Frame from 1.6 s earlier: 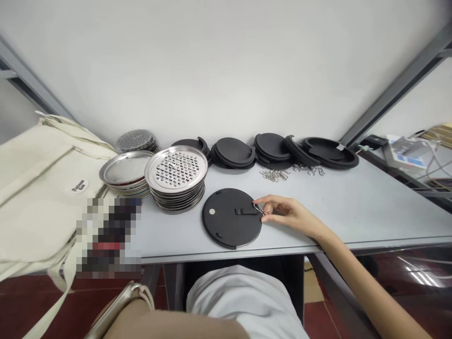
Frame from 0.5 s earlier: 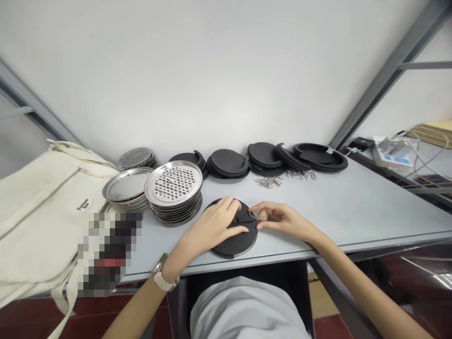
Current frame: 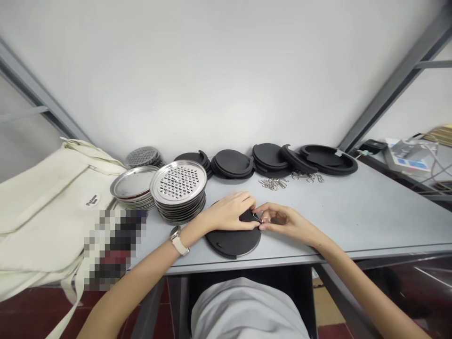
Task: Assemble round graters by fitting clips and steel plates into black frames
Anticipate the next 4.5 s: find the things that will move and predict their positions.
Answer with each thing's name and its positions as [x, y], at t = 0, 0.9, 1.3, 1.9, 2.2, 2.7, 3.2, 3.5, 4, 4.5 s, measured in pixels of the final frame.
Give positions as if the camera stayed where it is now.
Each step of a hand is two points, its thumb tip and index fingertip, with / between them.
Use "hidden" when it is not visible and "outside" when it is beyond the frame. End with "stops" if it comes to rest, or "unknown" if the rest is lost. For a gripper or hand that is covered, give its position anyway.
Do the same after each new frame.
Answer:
left hand: [257, 225]/[253, 213] [258, 225]/[252, 214] [257, 228]/[257, 207] [252, 226]/[257, 210] [252, 226]/[256, 210] [253, 225]/[257, 212] [253, 225]/[257, 212] [253, 226]/[250, 216] [254, 227]/[245, 221] [254, 227]/[244, 221]

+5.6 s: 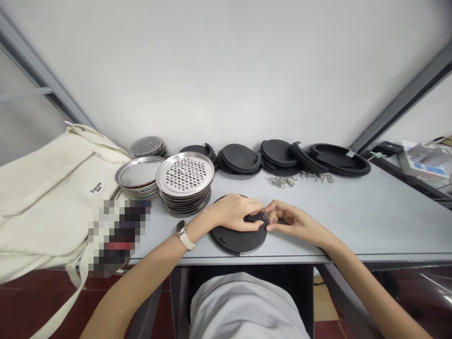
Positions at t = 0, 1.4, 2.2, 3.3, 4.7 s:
left hand: [260, 224]/[252, 218] [262, 223]/[252, 218] [261, 222]/[252, 217] [298, 259]/[284, 263] [257, 222]/[255, 217]

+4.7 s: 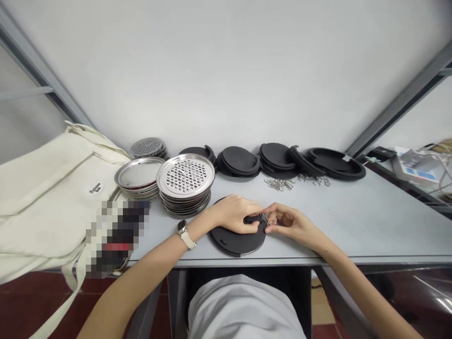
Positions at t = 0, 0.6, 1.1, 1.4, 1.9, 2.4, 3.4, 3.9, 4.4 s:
right hand: [266, 230]/[265, 217] [267, 229]/[264, 215] [268, 229]/[265, 215] [268, 228]/[264, 214] [268, 226]/[263, 215] [268, 224]/[265, 217] [271, 222]/[264, 218] [269, 228]/[264, 215] [269, 230]/[264, 216]

